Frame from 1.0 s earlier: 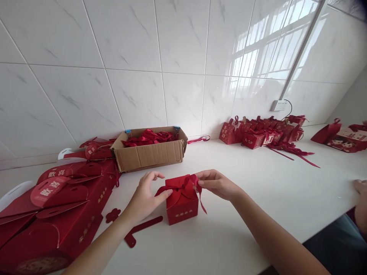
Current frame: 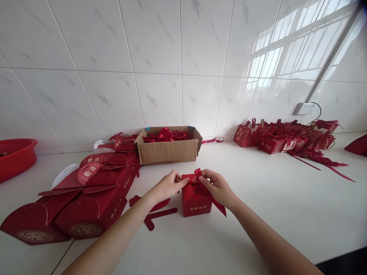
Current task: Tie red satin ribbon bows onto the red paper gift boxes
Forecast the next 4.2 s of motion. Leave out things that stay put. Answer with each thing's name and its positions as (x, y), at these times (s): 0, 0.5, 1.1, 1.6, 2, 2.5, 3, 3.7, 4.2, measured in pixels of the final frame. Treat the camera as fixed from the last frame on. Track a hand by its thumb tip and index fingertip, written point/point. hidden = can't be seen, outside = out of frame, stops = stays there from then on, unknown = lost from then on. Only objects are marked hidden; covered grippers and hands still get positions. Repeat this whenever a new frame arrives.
red paper gift box: (196, 199) (194, 205) (192, 205) (193, 206) (193, 207) (193, 208) (190, 208) (193, 213) (193, 213)
red satin ribbon: (195, 180) (193, 183) (192, 183) (194, 182) (194, 185) (195, 187) (196, 186) (195, 193) (188, 196)
left hand: (190, 178)/(183, 183) (193, 179)/(188, 188) (185, 161)/(189, 170) (191, 178)/(190, 181) (194, 184)/(190, 185) (189, 184)/(193, 188) (195, 186)/(192, 189) (191, 189)/(193, 194) (189, 188)/(193, 193)
right hand: (200, 176)/(195, 182) (196, 183)/(192, 188) (194, 183)/(193, 193) (197, 180)/(198, 177) (196, 184)/(191, 183) (195, 184)/(192, 194) (198, 181)/(192, 191) (204, 182)/(202, 179) (208, 189)/(190, 195)

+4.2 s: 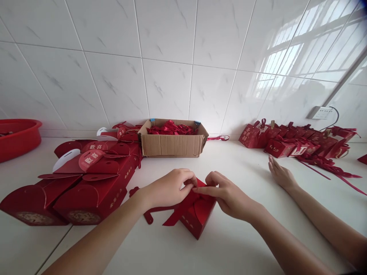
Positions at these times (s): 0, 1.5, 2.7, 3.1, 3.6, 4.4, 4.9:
red paper gift box: (196, 212) (196, 211) (194, 211) (198, 214) (195, 214) (196, 213) (200, 201)
red satin ribbon: (192, 194) (191, 196) (195, 194) (197, 195) (197, 197) (197, 198) (201, 187)
left hand: (193, 186)/(197, 192) (205, 184)/(199, 191) (205, 192)/(201, 189) (205, 188)/(201, 195) (205, 190)/(193, 196) (198, 173)/(194, 181) (183, 171)/(185, 174)
right hand: (213, 189)/(193, 193) (212, 193)/(193, 200) (209, 179)/(217, 190) (211, 178)/(221, 188) (214, 179)/(225, 188) (218, 187)/(210, 172) (223, 218)/(208, 170)

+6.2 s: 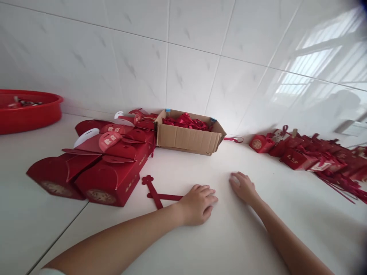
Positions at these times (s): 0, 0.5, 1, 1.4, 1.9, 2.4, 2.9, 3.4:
red paper gift box: (108, 182) (108, 182) (154, 167) (211, 173) stops
red satin ribbon: hidden hidden hidden hidden hidden (181, 126) (187, 120) (219, 129)
cardboard box of ribbons: (189, 133) (189, 133) (189, 133) (189, 133) (193, 130) (195, 128) stops
right hand: (232, 179)/(231, 175) (94, 212)/(127, 153) (157, 176)/(163, 138) (222, 151)/(217, 144) (216, 142)/(210, 140) (216, 151)/(207, 149) (217, 144)/(209, 141) (227, 127)/(229, 105)

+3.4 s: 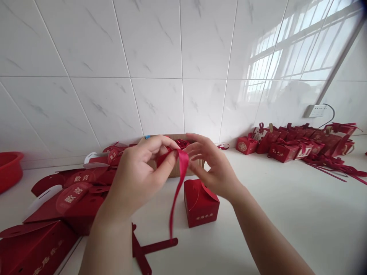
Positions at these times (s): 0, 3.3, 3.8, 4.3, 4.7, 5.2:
red satin ribbon: (182, 164) (220, 212) (241, 210) (252, 191) (256, 199) (250, 196)
right hand: (191, 159)/(186, 137) (238, 140)/(238, 140) (252, 144)/(252, 139) (260, 135)/(264, 135) (219, 174)/(227, 182) (220, 181)/(226, 189)

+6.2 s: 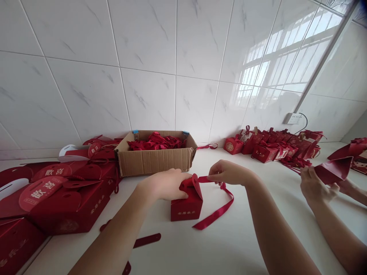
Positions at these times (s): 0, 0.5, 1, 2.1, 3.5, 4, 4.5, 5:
red satin ribbon: (229, 192) (227, 192) (226, 192) (213, 190) (217, 195) (210, 199) stops
left hand: (188, 195)/(196, 184) (190, 194)/(193, 186) (191, 181)/(195, 186) (198, 159)/(199, 166) (179, 184)/(182, 176) (179, 183)/(183, 173) (178, 184)/(183, 173) (182, 183)/(180, 184)
right hand: (208, 179)/(213, 185) (207, 180)/(213, 186) (202, 183)/(208, 191) (198, 169)/(191, 172) (212, 151)/(212, 158) (189, 176)/(190, 182) (189, 177)/(196, 183) (187, 178)/(186, 185)

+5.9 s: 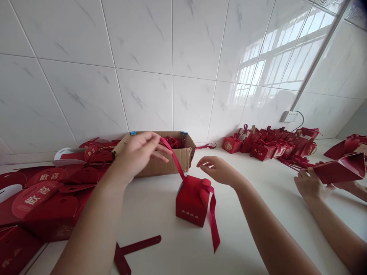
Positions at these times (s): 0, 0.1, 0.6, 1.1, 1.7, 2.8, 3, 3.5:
left hand: (163, 137)/(165, 147) (142, 126)/(147, 133) (175, 163)/(175, 160) (167, 195)/(175, 189) (164, 196)/(161, 190) (153, 179)/(158, 175) (153, 167)/(155, 164) (152, 151)/(148, 152)
right hand: (201, 168)/(197, 169) (209, 173)/(205, 174) (205, 197)/(210, 190) (207, 193)/(209, 191) (211, 186)/(223, 186) (234, 170)/(241, 175) (235, 159)/(235, 167) (223, 155)/(219, 163)

